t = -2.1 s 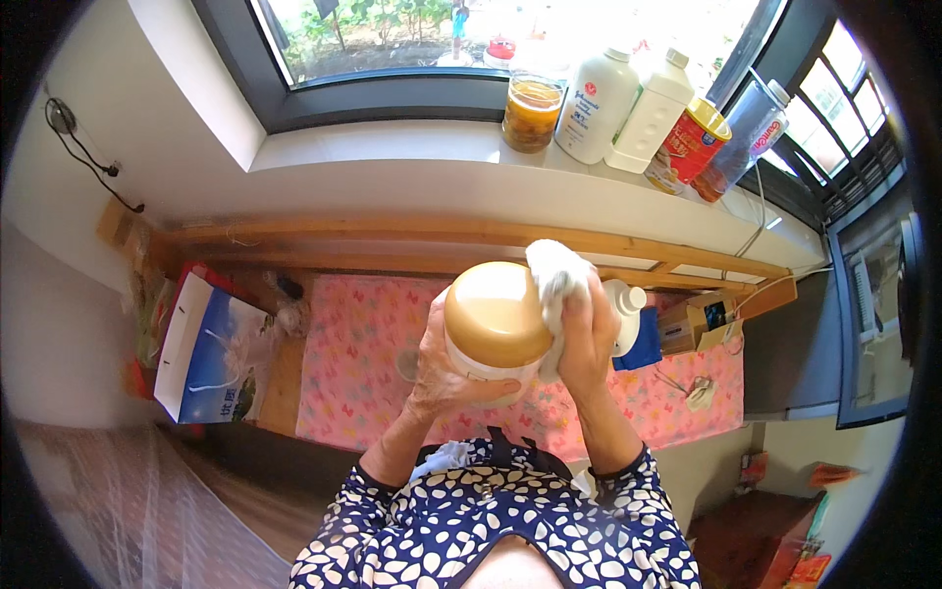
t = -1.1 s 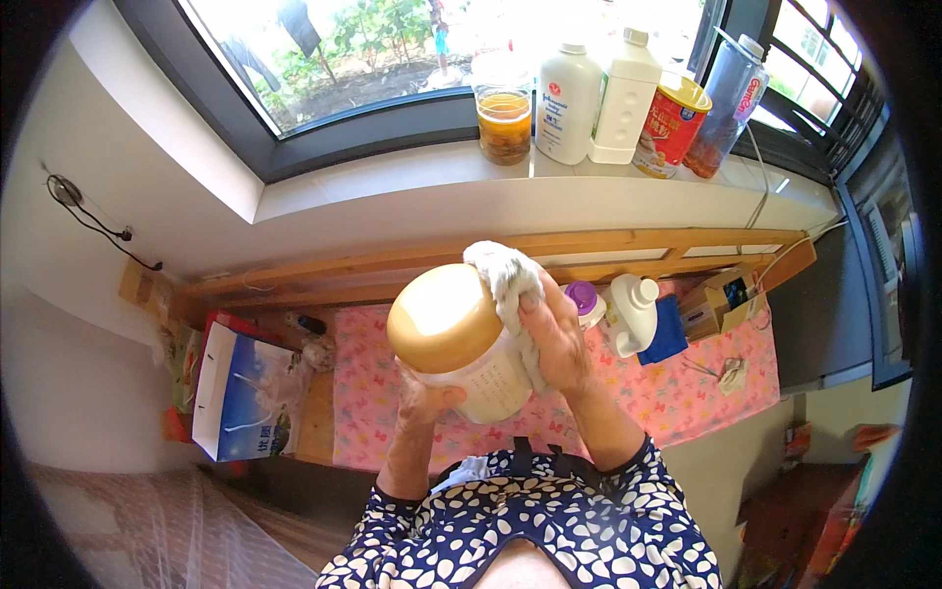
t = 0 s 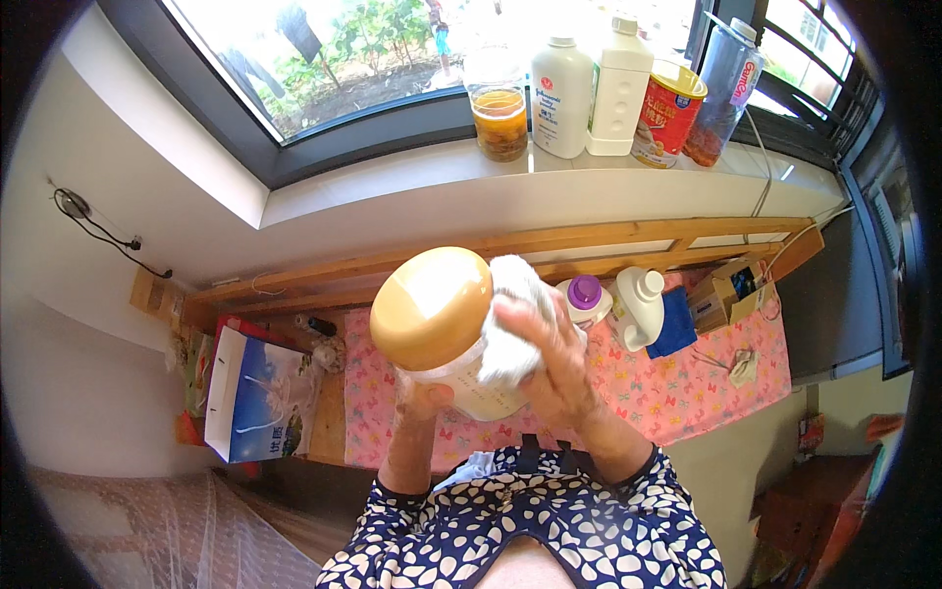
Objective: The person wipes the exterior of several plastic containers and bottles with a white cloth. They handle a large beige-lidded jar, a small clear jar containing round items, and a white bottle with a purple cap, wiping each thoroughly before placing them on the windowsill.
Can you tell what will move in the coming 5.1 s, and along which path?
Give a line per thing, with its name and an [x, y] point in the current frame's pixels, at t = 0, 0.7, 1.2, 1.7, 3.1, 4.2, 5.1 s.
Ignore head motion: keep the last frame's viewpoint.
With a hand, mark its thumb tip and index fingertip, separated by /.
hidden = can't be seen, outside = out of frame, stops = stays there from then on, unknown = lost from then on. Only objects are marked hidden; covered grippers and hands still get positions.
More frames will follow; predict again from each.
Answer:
large plastic jar with beige lid: [450, 330] [479, 307] [454, 313] [478, 342] [456, 326] [446, 327] [457, 336]
white cloth: [517, 320] [544, 293] [523, 330] [503, 269] [510, 287] [503, 286] [501, 298]
left hand: [438, 385]/[440, 306] [476, 350]/[421, 267] [468, 348]/[433, 305] [480, 388]/[447, 322] [448, 372]/[434, 312] [431, 369]/[432, 295] [432, 366]/[433, 301]
right hand: [508, 366]/[497, 307] [549, 297]/[528, 277] [489, 376]/[491, 326] [508, 238]/[471, 245] [519, 275]/[491, 265] [508, 322]/[493, 270] [494, 334]/[484, 278]

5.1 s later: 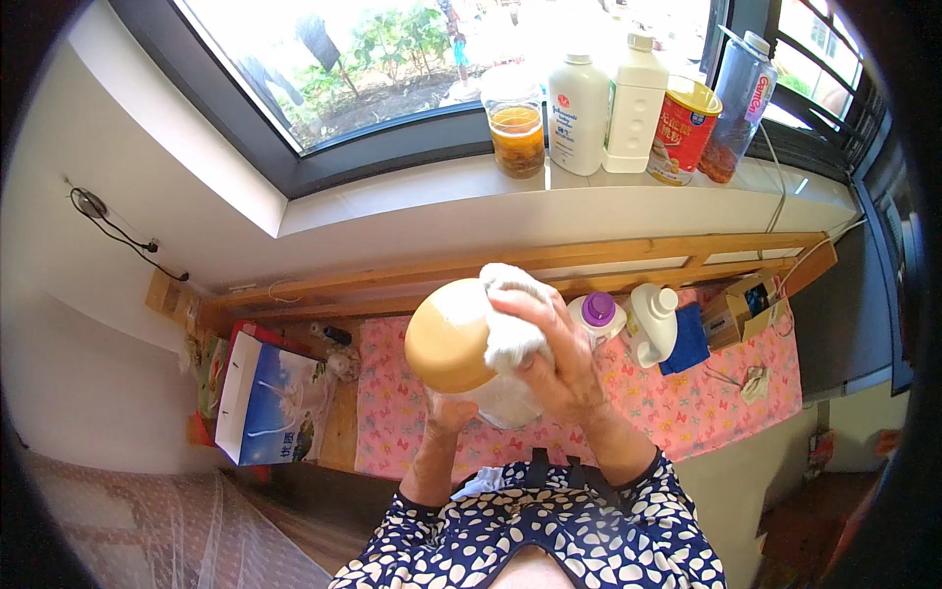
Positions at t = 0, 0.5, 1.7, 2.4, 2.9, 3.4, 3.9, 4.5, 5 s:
large plastic jar with beige lid: [471, 352] [475, 354] [452, 336] [447, 327] [443, 317] [447, 327] [442, 325] [440, 324] [450, 332]
white cloth: [514, 318] [502, 284] [524, 315] [532, 331] [501, 403] [525, 368] [509, 385] [529, 365] [524, 308]
left hand: [445, 380]/[448, 316] [444, 373]/[451, 310] [423, 378]/[430, 314] [409, 377]/[421, 303] [421, 362]/[428, 296] [410, 367]/[426, 305] [425, 365]/[424, 307] [412, 359]/[418, 300] [428, 362]/[437, 311]
right hand: [506, 353]/[497, 299] [514, 291]/[490, 264] [534, 290]/[511, 279] [557, 305]/[519, 284] [524, 331]/[492, 324] [551, 318]/[520, 300] [535, 338]/[503, 324] [511, 397]/[512, 363] [521, 335]/[522, 299]

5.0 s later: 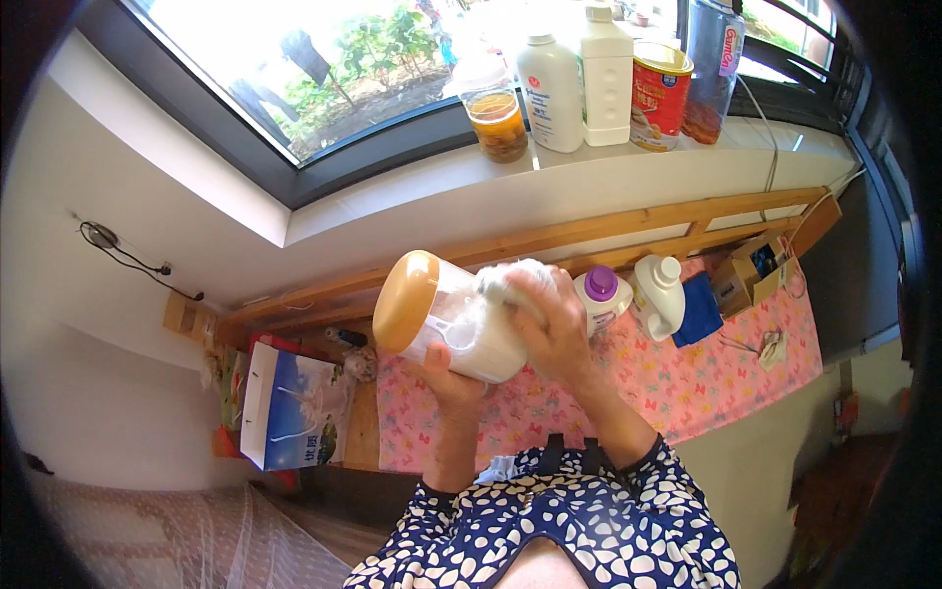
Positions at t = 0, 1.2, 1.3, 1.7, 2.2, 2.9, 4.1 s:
large plastic jar with beige lid: [447, 315] [463, 326] [457, 325] [479, 308] [455, 328] [469, 337] [484, 352]
white cloth: [514, 283] [501, 271] [518, 295] [547, 289] [535, 331] [504, 296] [542, 313]
left hand: [427, 344]/[435, 297] [443, 365]/[437, 315] [437, 365]/[432, 310] [457, 348]/[409, 282] [461, 372]/[430, 305] [490, 369]/[439, 321] [520, 398]/[468, 307]
right hand: [514, 310]/[510, 274] [510, 278]/[499, 261] [526, 293]/[513, 275] [565, 282]/[541, 267] [508, 375]/[500, 330] [498, 348]/[474, 315] [463, 264]/[448, 280]

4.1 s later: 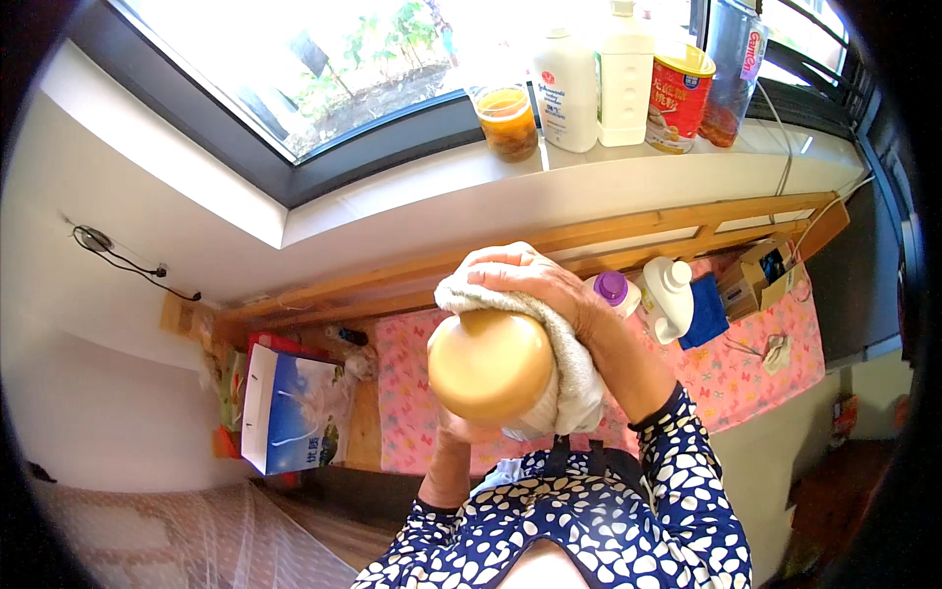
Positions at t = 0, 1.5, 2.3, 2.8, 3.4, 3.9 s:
large plastic jar with beige lid: [493, 368] [472, 365] [472, 353] [487, 326] hidden hidden
white cloth: [556, 334] [562, 395] [561, 379] [560, 384] [529, 335] [578, 365]
left hand: [529, 415]/[476, 320] [428, 400]/[440, 343] [462, 401]/[429, 337] [474, 369]/[422, 298] unknown
right hand: [473, 281]/[455, 296] [518, 316]/[493, 318] [540, 317]/[517, 290] [572, 311]/[549, 293] [524, 362]/[513, 313] [518, 302]/[477, 310]

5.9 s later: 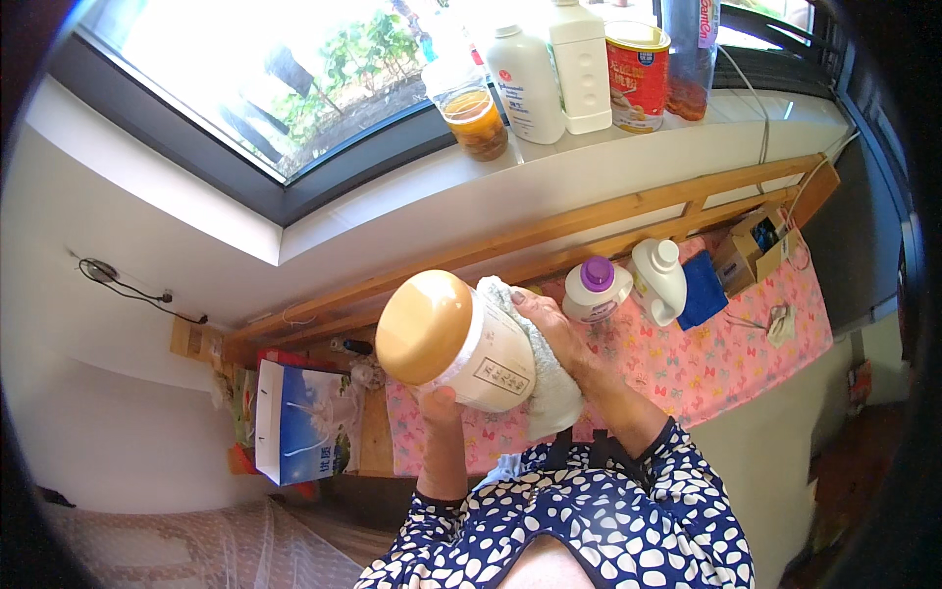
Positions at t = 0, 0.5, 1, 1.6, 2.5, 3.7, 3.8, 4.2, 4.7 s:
large plastic jar with beige lid: [455, 342] [450, 320] [460, 332] [455, 351] hidden [477, 337] [466, 329] [456, 317] [432, 304]
white cloth: [546, 367] [528, 394] [527, 324] [494, 289] [524, 311] [528, 331] [527, 342] [531, 372] [496, 320]
left hand: [439, 389]/[426, 324] [467, 354]/[401, 319] [497, 372]/[413, 323] [487, 393]/[403, 317] [522, 401]/[447, 308] [498, 388]/[428, 293] [488, 378]/[426, 291] [476, 365]/[397, 277] [471, 344]/[397, 307]
right hand: [515, 292]/[487, 301] [542, 311]/[495, 316] [508, 356]/[526, 305] [495, 316]/[476, 277] [474, 423]/[466, 403] [498, 262]/[475, 270] [506, 270]/[484, 275] [521, 290]/[486, 300] [499, 286]/[492, 268]

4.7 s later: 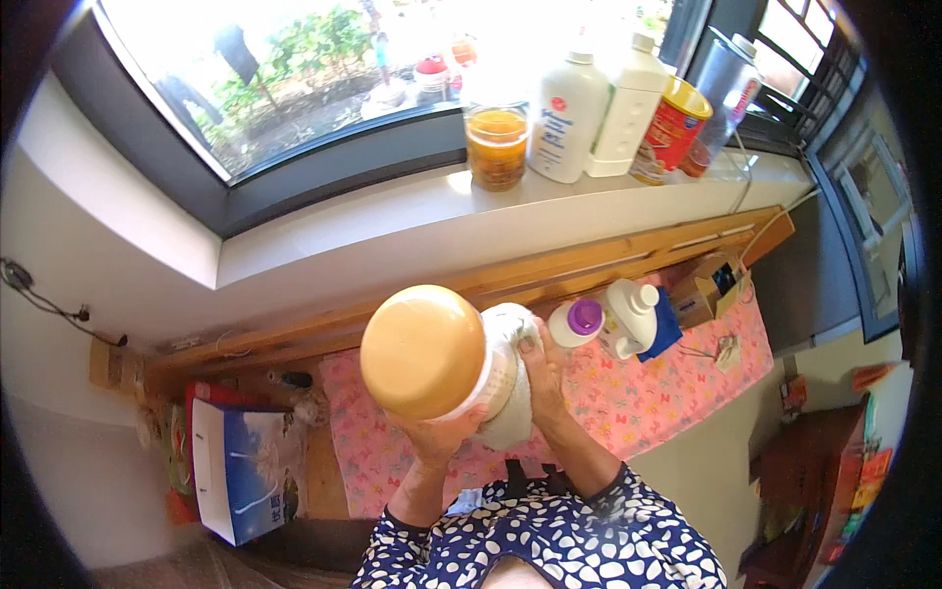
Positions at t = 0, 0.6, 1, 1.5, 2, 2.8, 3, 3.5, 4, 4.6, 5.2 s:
large plastic jar with beige lid: [439, 358] [456, 392] [474, 384] [492, 422] [518, 434] [682, 403] [713, 427] [728, 385] [641, 380] [603, 375] [589, 400]
white cloth: [515, 375] [512, 328] [549, 364] [505, 374] [529, 401] [739, 399] [758, 391] [769, 384] [670, 433] [632, 437] [646, 456]
left hand: [490, 404]/[393, 360] [501, 421]/[394, 344] [533, 434]/[430, 343] [528, 458]/[461, 368] [549, 457]/[481, 380] [676, 472]/[660, 347] [686, 491]/[702, 370] [728, 442]/[704, 337] [670, 434]/[608, 327] [639, 450]/[549, 353] [595, 469]/[570, 366]
right hand: [521, 339]/[506, 317] [528, 336]/[495, 303] [544, 428]/[544, 365] [523, 417]/[485, 377] [528, 425]/[500, 393] [730, 446]/[735, 395] [769, 407]/[744, 379] [781, 391]/[772, 342] [692, 404]/[681, 364] [663, 395]/[646, 360] [671, 420]/[666, 347]

